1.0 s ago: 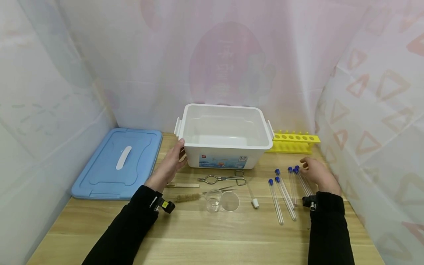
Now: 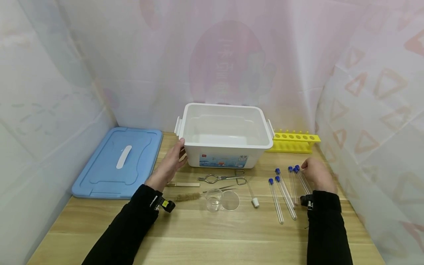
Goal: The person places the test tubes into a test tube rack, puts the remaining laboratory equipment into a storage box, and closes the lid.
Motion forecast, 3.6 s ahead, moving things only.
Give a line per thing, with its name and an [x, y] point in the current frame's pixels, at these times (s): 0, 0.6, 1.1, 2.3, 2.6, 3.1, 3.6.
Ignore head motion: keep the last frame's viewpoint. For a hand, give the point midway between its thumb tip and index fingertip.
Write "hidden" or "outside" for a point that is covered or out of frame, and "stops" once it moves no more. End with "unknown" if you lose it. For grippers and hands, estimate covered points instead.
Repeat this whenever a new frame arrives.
blue-capped test tube: [305, 182] [306, 183] [308, 175] [310, 145] [310, 143] [305, 141] [298, 132]
right hand: [298, 169] [297, 177] [299, 162] [310, 137] [312, 137] [307, 135] [299, 124]

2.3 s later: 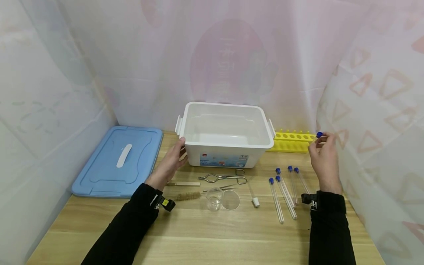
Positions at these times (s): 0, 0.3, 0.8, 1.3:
blue-capped test tube: [311, 145] [310, 143] [306, 141] [299, 131]
right hand: [311, 137] [313, 136] [308, 134] [300, 124]

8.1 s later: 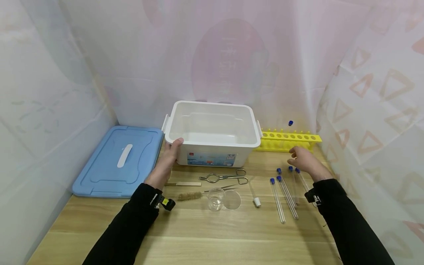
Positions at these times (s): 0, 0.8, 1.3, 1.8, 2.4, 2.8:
blue-capped test tube: [305, 186] [305, 186] [306, 186] [305, 180] [300, 167] [296, 154]
right hand: [283, 157] [292, 168] [291, 171] [294, 162] [290, 147] [291, 137]

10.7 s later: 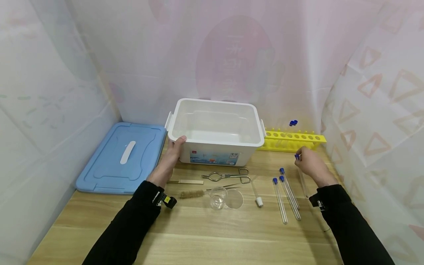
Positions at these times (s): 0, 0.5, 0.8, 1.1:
blue-capped test tube: [303, 177] [300, 166] [298, 156] [296, 147]
right hand: [291, 158] [290, 145] [291, 137] [292, 129]

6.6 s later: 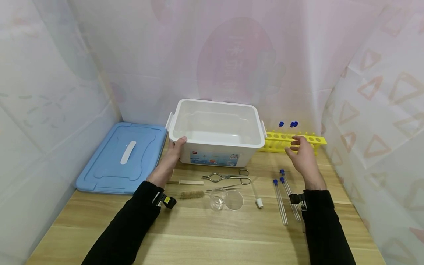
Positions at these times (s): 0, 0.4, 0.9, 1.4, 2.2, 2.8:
blue-capped test tube: [290, 191] [290, 191] [290, 191] [290, 191] [292, 189] [296, 177]
right hand: [283, 142] [279, 151] [278, 163] [280, 170] [280, 172] [286, 160]

